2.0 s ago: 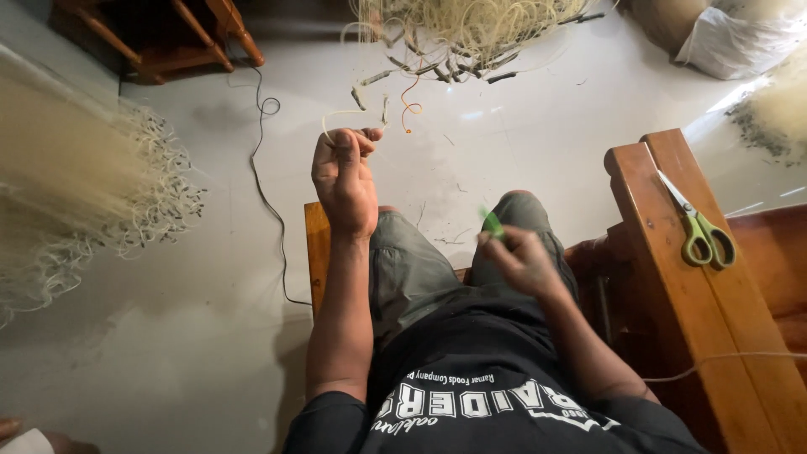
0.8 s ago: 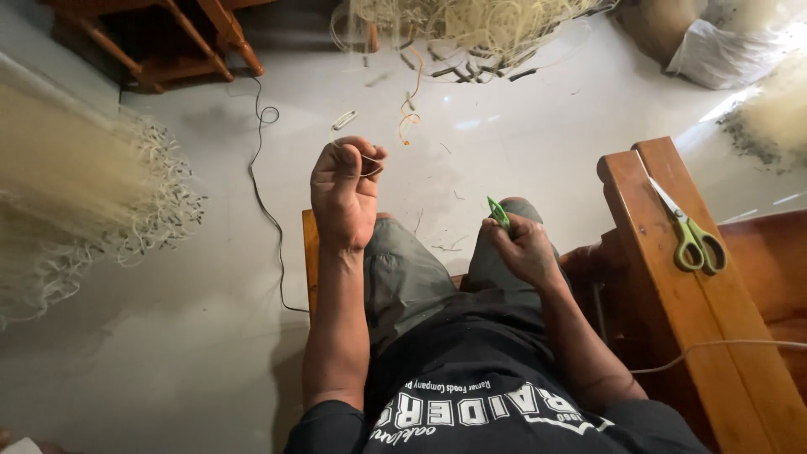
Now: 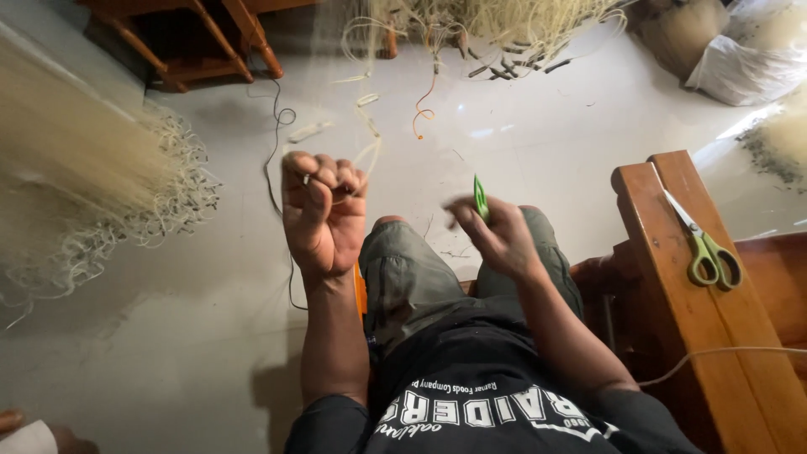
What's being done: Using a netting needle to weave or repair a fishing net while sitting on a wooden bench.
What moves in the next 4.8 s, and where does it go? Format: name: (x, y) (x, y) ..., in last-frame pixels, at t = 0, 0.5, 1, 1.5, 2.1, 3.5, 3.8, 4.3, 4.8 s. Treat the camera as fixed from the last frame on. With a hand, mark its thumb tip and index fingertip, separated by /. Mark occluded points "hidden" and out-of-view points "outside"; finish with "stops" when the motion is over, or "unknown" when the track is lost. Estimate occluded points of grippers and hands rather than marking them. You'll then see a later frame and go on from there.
green netting needle: (480, 202) (467, 128) (404, 133) (458, 95) (563, 116) (521, 136) (479, 150) (441, 123) (390, 204)
fishing net with weighted line: (359, 132) (375, 148) (320, 168) (343, 170) (388, 142) (345, 137) (344, 140) (355, 131) (378, 127)
left hand: (322, 186)/(309, 167) (325, 185)/(330, 181) (280, 201)/(283, 190) (240, 214)/(235, 201) (240, 177)/(236, 175) (323, 193)/(333, 179) (330, 202)/(332, 180) (355, 184)/(354, 173) (370, 188)/(371, 176)
right hand: (455, 206)/(447, 217) (464, 93)/(430, 85) (401, 116)/(353, 155) (465, 55)/(435, 30) (549, 89)/(539, 89) (542, 116)/(499, 117) (489, 150)/(482, 135) (415, 125)/(408, 143) (374, 230)/(379, 222)

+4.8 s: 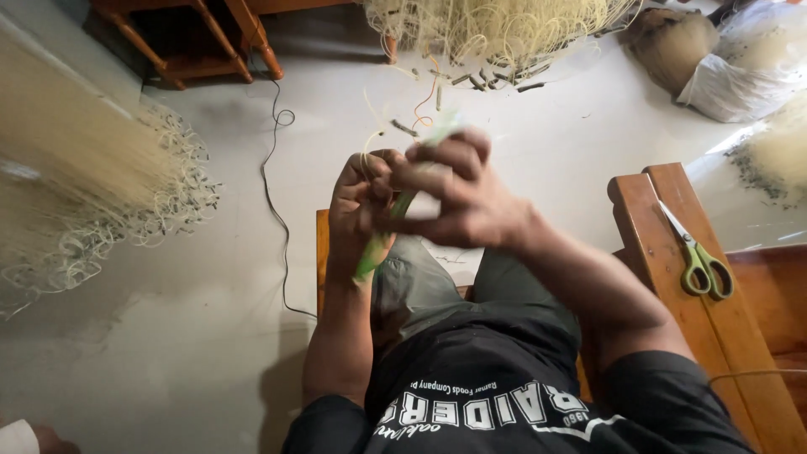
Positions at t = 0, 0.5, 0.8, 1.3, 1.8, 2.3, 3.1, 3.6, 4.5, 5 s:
green netting needle: (401, 204) (443, 244) (425, 298) (416, 335) (489, 323) (490, 122) (402, 178) (541, 255) (437, 159) (605, 212)
fishing net with weighted line: (391, 129) (344, 110) (357, 114) (380, 119) (388, 122) (391, 125) (405, 129) (355, 113) (371, 121) (392, 123)
left hand: (381, 188)/(382, 177) (339, 154)/(328, 150) (354, 159)/(339, 156) (385, 172)/(366, 163) (408, 172)/(386, 165) (413, 183)/(395, 173) (433, 190)/(413, 169) (385, 155)/(359, 150) (359, 185)/(367, 166) (369, 178)/(390, 166)
right hand: (384, 230)/(390, 222) (434, 260)/(430, 253) (415, 303)/(400, 295) (418, 335)/(398, 327) (479, 321)/(455, 294) (448, 132)/(454, 118) (396, 185)/(392, 179) (492, 254)/(477, 234) (435, 156)/(435, 148) (455, 178)/(444, 162)

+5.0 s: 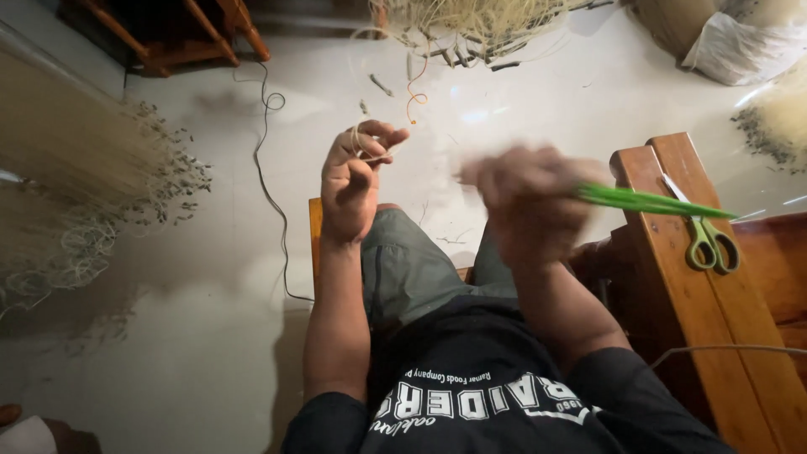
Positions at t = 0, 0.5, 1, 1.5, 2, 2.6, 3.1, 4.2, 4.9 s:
green netting needle: (605, 195) (417, 292) (413, 293) (421, 292) (446, 276) (473, 301) (471, 305) (408, 160) (537, 173)
fishing net with weighted line: (376, 107) (373, 109) (379, 112) (385, 116) (385, 113) (371, 110) (370, 106) (402, 117) (356, 104)
left hand: (354, 168)/(378, 154) (378, 161)/(376, 156) (374, 163)/(378, 160) (395, 171)/(384, 168) (404, 162)/(390, 163) (369, 164)/(367, 158) (393, 166)/(374, 153) (386, 160)/(389, 170) (346, 141)/(354, 155)
right hand: (444, 165)/(432, 148) (411, 282)/(384, 263) (420, 290)/(399, 275) (421, 293)/(401, 280) (436, 278)/(414, 276) (458, 296)/(432, 289) (454, 298)/(429, 288) (413, 180)/(413, 134) (524, 195)/(517, 177)

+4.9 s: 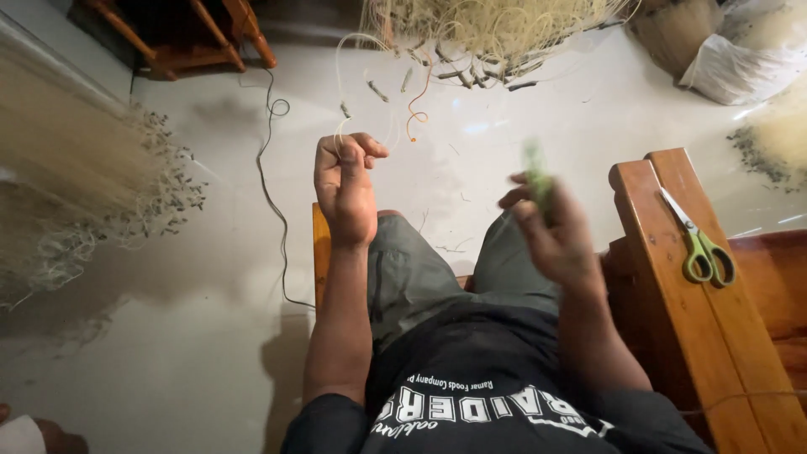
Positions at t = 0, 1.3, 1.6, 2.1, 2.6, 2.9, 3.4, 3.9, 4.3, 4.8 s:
green netting needle: (537, 183) (471, 167) (446, 145) (402, 177) (563, 181) (479, 219) (465, 240) (461, 273) (477, 264) (528, 197)
fishing net with weighted line: (363, 110) (364, 114) (378, 122) (402, 127) (383, 108) (385, 109) (388, 112) (372, 119) (382, 119) (540, 121)
left hand: (352, 146)/(360, 159) (347, 144)/(352, 160) (356, 150)/(363, 172) (390, 160)/(396, 174) (385, 143)/(395, 158) (374, 145)/(382, 168) (386, 147)/(390, 163) (394, 149)/(376, 173) (404, 148)/(388, 171) (567, 176)/(564, 161)
right hand: (525, 203)/(517, 186) (482, 169)/(470, 131) (448, 144)/(451, 126) (408, 193)/(413, 151) (536, 197)/(514, 205) (470, 234)/(457, 239) (452, 253)/(454, 278) (446, 284)/(457, 301) (467, 280)/(467, 292) (569, 211)/(549, 207)

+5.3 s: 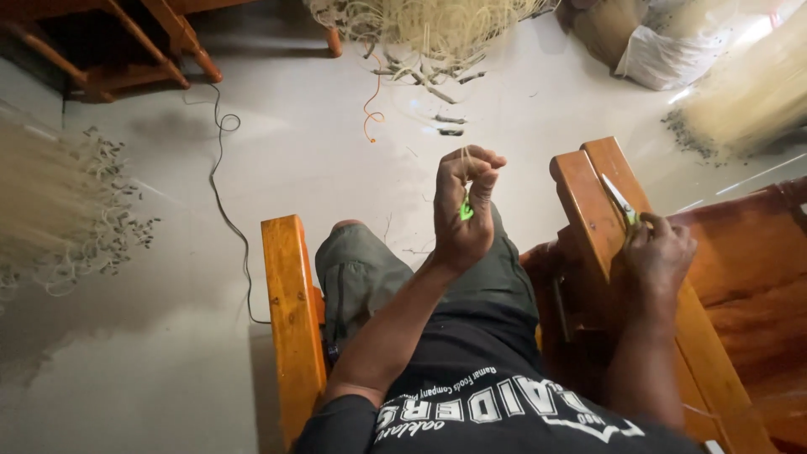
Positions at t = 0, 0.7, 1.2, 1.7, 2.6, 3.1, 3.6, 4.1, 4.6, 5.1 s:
green netting needle: (465, 211) (355, 204) (353, 223) (357, 228) (119, 217) (257, 211) (436, 172) (520, 147) (691, 197) (668, 134)
green-handled scissors: (632, 219) (622, 211) (459, 169) (444, 172) (605, 194) (594, 190) (606, 201) stops
fishing net with weighted line: (451, 130) (343, 125) (354, 143) (357, 152) (135, 113) (238, 117) (437, 107) (465, 127) (504, 108) (407, 65)
left hand: (486, 175)/(487, 173) (354, 174)/(355, 172) (360, 189)/(356, 187) (369, 195)/(367, 194) (34, 172)/(50, 160) (236, 167)/(264, 164) (461, 137)/(462, 135) (494, 173)/(490, 169) (403, 70)/(450, 8) (180, 89)/(167, 68)
right hand: (644, 223)/(642, 216) (621, 230)/(630, 217) (473, 174)/(466, 148) (460, 172)/(447, 152) (622, 212)/(617, 198) (589, 170)/(581, 159) (467, 191)/(476, 137) (541, 151)/(489, 151) (729, 193)/(747, 178) (702, 104)/(698, 88)

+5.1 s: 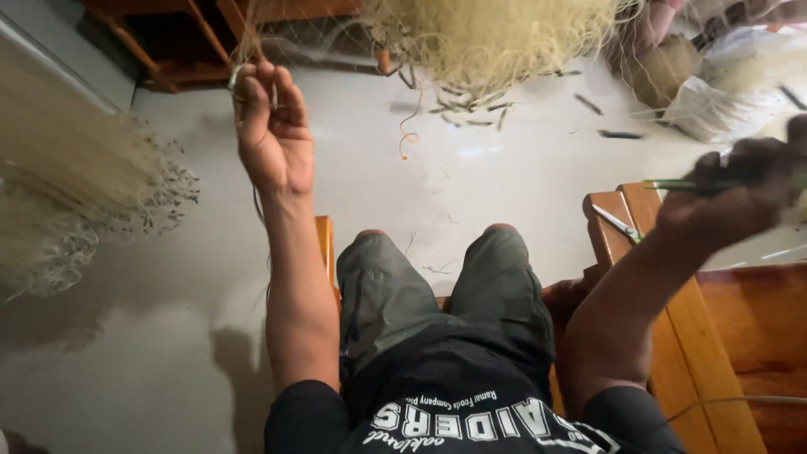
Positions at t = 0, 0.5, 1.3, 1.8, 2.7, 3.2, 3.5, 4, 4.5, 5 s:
green netting needle: (719, 184) (680, 150) (716, 162) (526, 172) (597, 165) (578, 168) (586, 157) (563, 161) (535, 167) (603, 217)
fishing net with weighted line: (467, 88) (437, 103) (474, 109) (495, 132) (448, 143) (443, 140) (450, 150) (442, 159) (451, 152) (500, 139)
left hand: (257, 87)/(250, 67) (214, 81)/(240, 71) (312, 145)/(301, 137) (488, 169)/(491, 173) (327, 126)/(336, 106) (319, 139)/(334, 116) (332, 139)/(335, 121) (331, 154)/(337, 146) (378, 166)/(382, 146) (450, 105)/(475, 77)
right hand: (758, 158)/(755, 142) (692, 115)/(671, 114) (763, 114)/(761, 108) (530, 159)/(487, 152) (600, 136)/(578, 120) (528, 155)/(564, 157) (535, 130)/(574, 126) (513, 150)/(546, 126) (505, 159)/(503, 151) (558, 179)/(553, 164)

